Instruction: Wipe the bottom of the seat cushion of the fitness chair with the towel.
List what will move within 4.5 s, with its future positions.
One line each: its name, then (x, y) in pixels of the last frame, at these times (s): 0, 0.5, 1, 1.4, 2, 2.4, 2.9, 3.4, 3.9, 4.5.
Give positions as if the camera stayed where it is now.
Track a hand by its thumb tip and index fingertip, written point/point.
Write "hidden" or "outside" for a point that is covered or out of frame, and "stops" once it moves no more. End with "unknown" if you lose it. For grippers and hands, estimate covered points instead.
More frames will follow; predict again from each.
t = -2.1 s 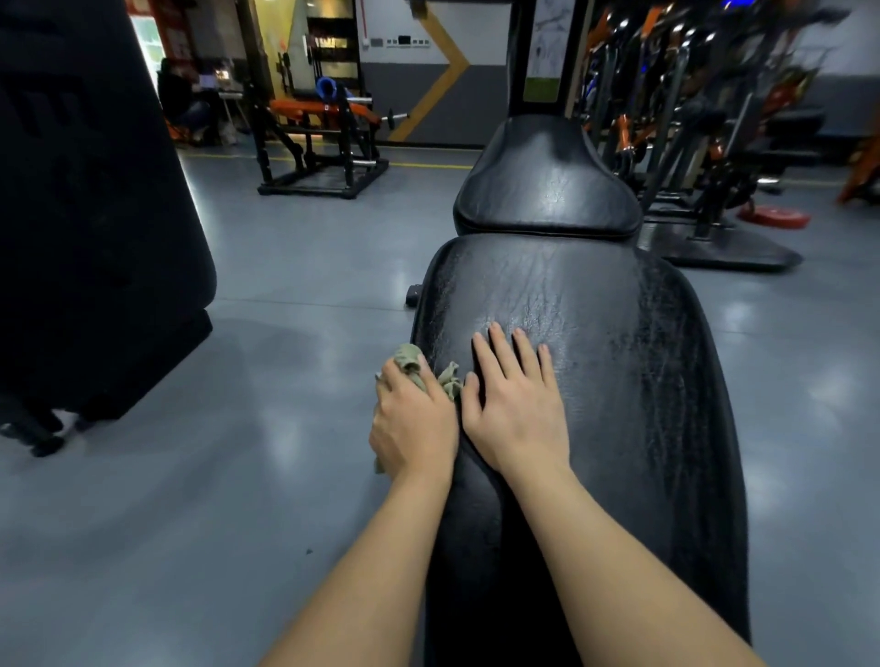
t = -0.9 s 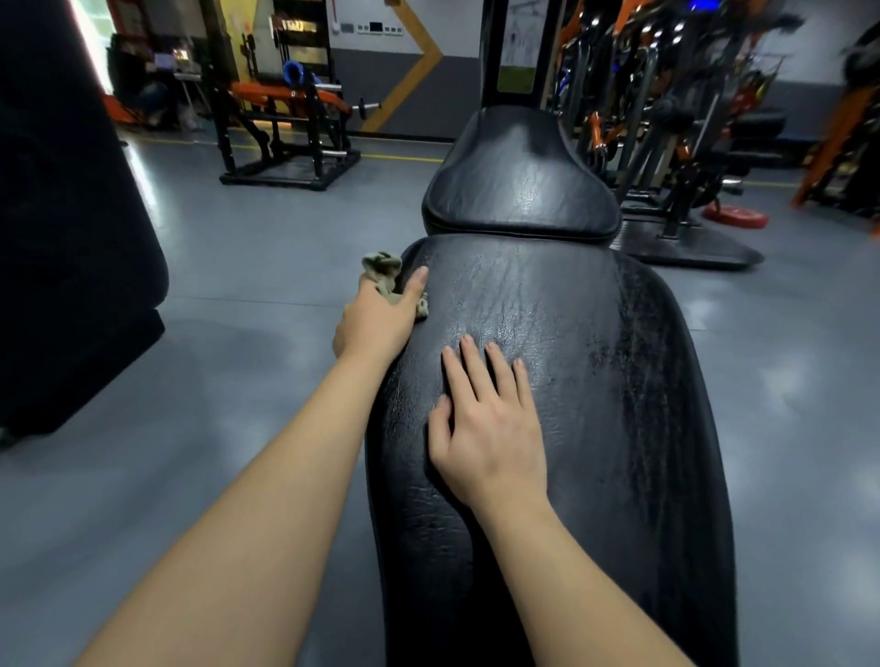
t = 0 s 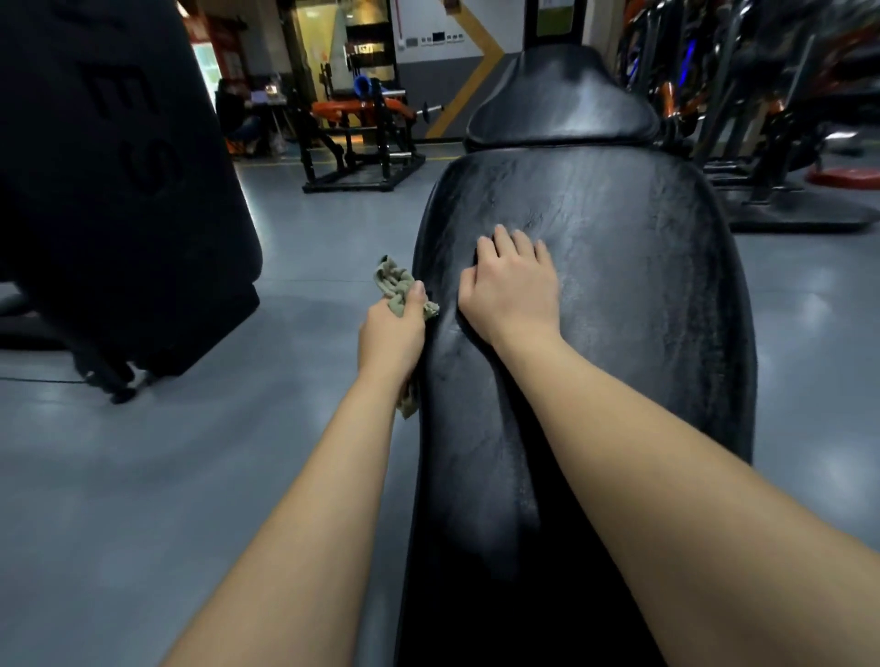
olive green towel: (401, 296) (399, 374) (393, 320) (409, 432) (401, 341) (399, 341) (410, 457) (354, 472) (412, 382) (412, 524)
left hand: (420, 278)/(422, 307) (406, 353)/(426, 378) (406, 305)/(428, 314) (429, 427)/(425, 423) (393, 338)/(403, 327) (406, 334)/(418, 327) (419, 449)/(417, 446) (362, 446)/(384, 449) (450, 373)/(423, 371) (442, 516)/(413, 478)
right hand: (476, 272)/(490, 263) (462, 334)/(470, 301) (465, 331)/(477, 316) (472, 340)/(471, 300) (455, 375)/(468, 319) (454, 369)/(468, 316) (449, 386)/(463, 343) (466, 469)/(484, 395) (465, 475)/(485, 396) (473, 491)/(485, 421)

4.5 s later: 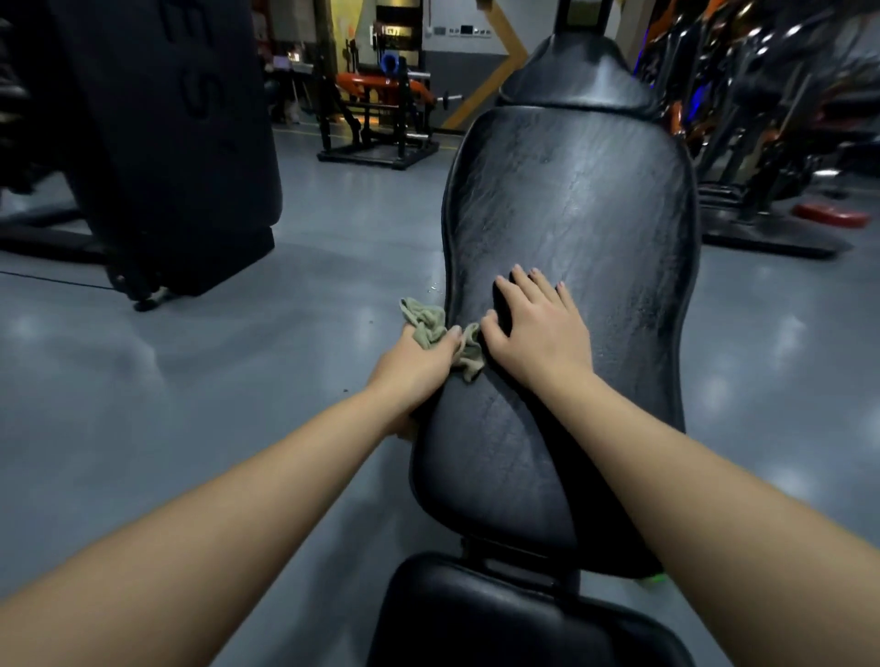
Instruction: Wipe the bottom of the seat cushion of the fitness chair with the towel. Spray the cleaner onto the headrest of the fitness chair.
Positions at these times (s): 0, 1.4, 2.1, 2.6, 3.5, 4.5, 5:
olive green towel: (440, 340) (423, 416) (440, 345) (431, 404) (474, 360) (542, 404) (528, 404)
green spray bottle with white and red nozzle: (655, 579) (655, 579) (655, 579) (655, 579) (655, 579) (684, 528) (770, 581)
left hand: (467, 322)/(441, 318) (420, 384)/(413, 409) (440, 316)/(417, 330) (423, 385)/(441, 418) (516, 371)/(475, 344) (585, 450)/(571, 404) (582, 457)/(561, 405)
right hand: (488, 317)/(500, 281) (538, 351)/(545, 313) (536, 350)/(545, 313) (538, 352)/(547, 313) (733, 390)/(730, 380) (650, 488)/(662, 467) (691, 491)/(688, 506)

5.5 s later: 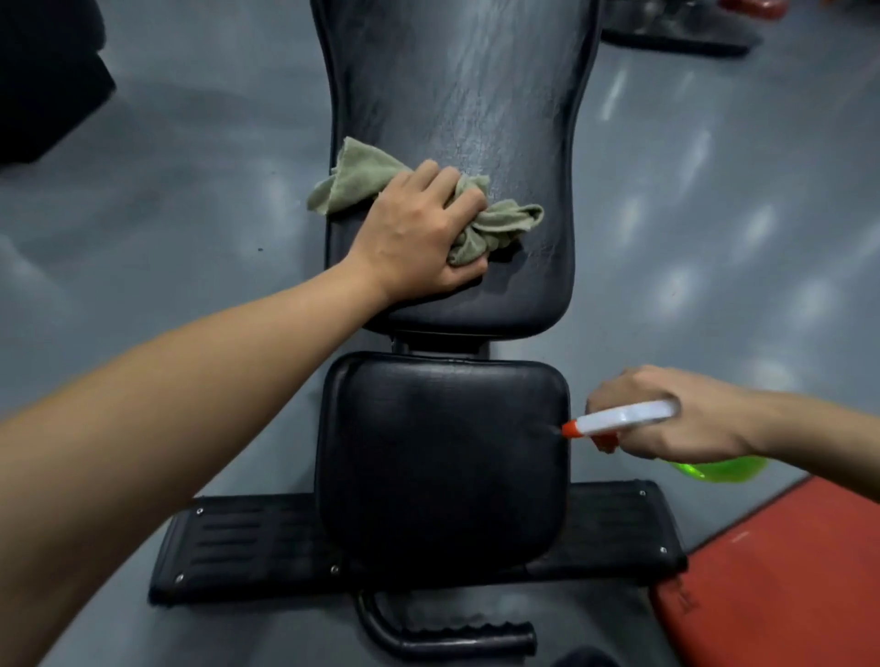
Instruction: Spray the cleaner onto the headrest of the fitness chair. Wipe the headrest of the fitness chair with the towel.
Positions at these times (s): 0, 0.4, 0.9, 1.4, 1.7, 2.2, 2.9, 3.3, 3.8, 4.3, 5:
olive green towel: (429, 206) (429, 204) (432, 204) (478, 244) (516, 329) (509, 481) (525, 504) (508, 385) (500, 410) (498, 516) (488, 502)
green spray bottle with white and red nozzle: (694, 443) (655, 428) (561, 360) (551, 352) stops
left hand: (482, 250)/(459, 205) (484, 247)/(459, 202) (483, 243)/(458, 203) (530, 201)/(486, 211) (485, 229)/(473, 281) (429, 322)/(429, 266) (456, 314)/(456, 248) (456, 312)/(455, 249) (453, 311)/(454, 250) (451, 307)/(453, 251) (447, 300)/(452, 255)
right hand: (627, 446)/(612, 451) (606, 374)/(593, 392) (550, 342)/(553, 338) (497, 414)/(548, 281) (528, 342)/(538, 319) (511, 528)/(481, 505) (510, 527)/(518, 527) (491, 397)/(500, 355) (497, 424)/(491, 378) (490, 533)/(490, 524) (491, 516)/(476, 490)

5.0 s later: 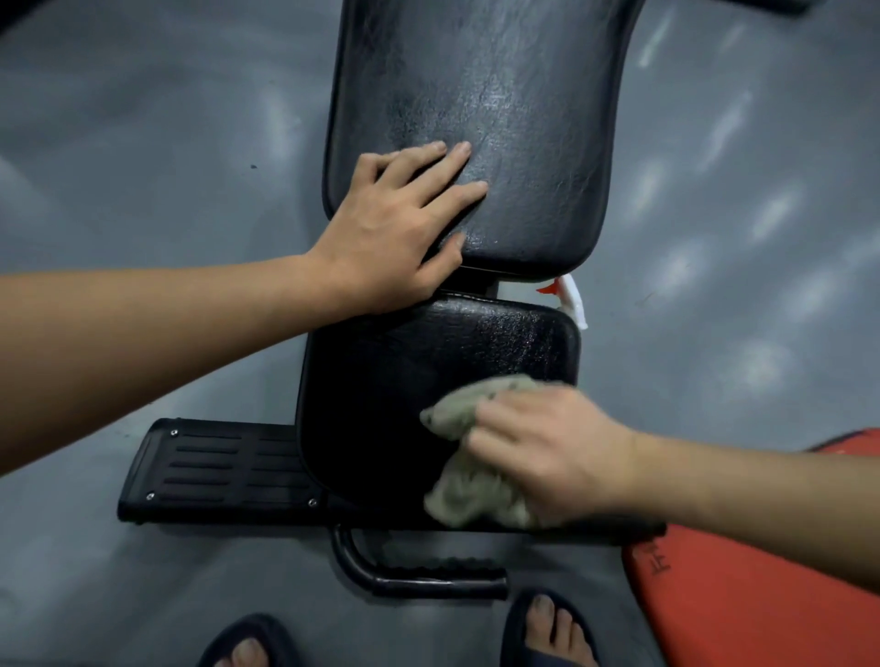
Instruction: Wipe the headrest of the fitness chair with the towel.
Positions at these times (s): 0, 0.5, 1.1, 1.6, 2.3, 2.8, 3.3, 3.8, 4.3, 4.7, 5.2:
olive green towel: (481, 450) (454, 447) (410, 460) (425, 327) (379, 446) (375, 351) (388, 309) (342, 363) (311, 423) (317, 354) (347, 321)
left hand: (459, 228)/(470, 176) (409, 213)/(440, 159) (409, 208)/(439, 158) (410, 208)/(440, 159) (410, 208)/(441, 160) (405, 204)/(439, 161) (407, 205)/(444, 166) (358, 229)/(397, 154) (357, 226)/(392, 156) stops
right hand: (482, 464)/(470, 436) (445, 467)/(445, 468) (418, 451)/(417, 452) (436, 343)/(431, 299) (387, 458)/(375, 408) (387, 375)/(375, 318) (405, 309)/(374, 255) (365, 361)/(313, 332) (313, 445)/(282, 428) (334, 396)/(296, 359) (333, 329)/(310, 296)

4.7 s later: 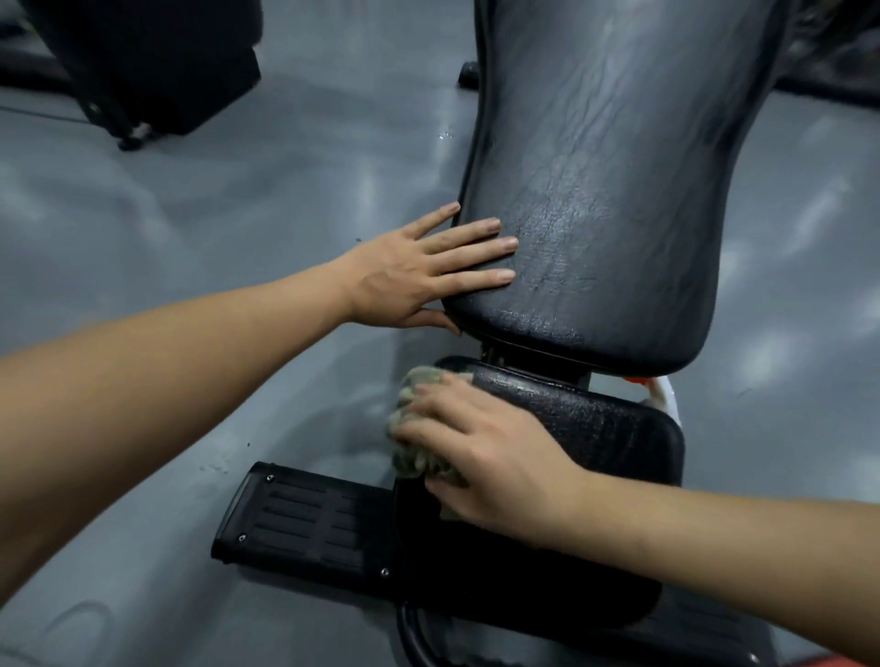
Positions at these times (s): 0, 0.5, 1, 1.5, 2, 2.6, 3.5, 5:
olive green towel: (424, 426) (455, 399) (417, 415) (431, 402) (434, 471) (425, 475) (449, 397) (627, 493)
left hand: (467, 311)/(504, 252) (467, 312)/(503, 252) (468, 311)/(502, 253) (467, 314)/(499, 253) (469, 318)/(493, 258) (466, 317)/(496, 266) (417, 351)/(446, 358) (415, 377)/(436, 383)
right hand: (436, 469)/(405, 429) (444, 406)/(422, 372) (406, 431)/(410, 401) (446, 447)/(418, 401) (431, 490)/(409, 470) (435, 503)/(413, 491) (473, 439)/(450, 378) (623, 545)/(613, 499)

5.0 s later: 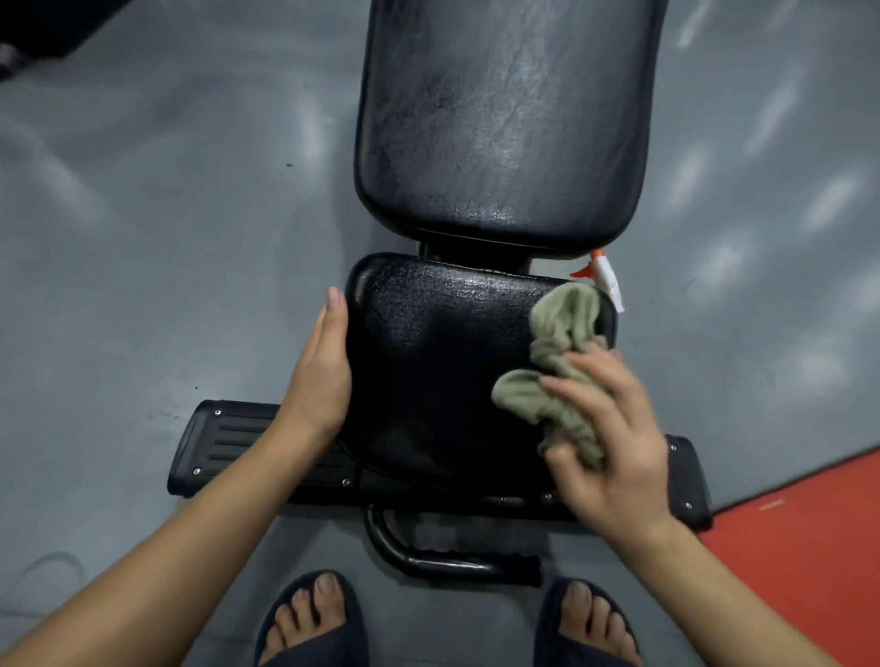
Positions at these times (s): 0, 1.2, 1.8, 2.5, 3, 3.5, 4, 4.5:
olive green towel: (561, 369) (399, 415) (405, 326) (369, 350) (380, 336) (543, 359) (529, 363) (622, 389)
left hand: (334, 278)/(371, 293) (295, 296)/(376, 296) (301, 309)/(373, 300) (308, 303)/(391, 319) (316, 282)/(373, 296) (319, 281)/(332, 279) (412, 312)/(392, 265) (435, 321)/(415, 257)
right hand: (557, 415)/(549, 377) (407, 442)/(406, 422) (379, 378)/(367, 330) (379, 424)/(348, 373) (363, 343)/(336, 283) (560, 319)/(571, 262) (534, 385)/(549, 329) (614, 404)/(635, 380)

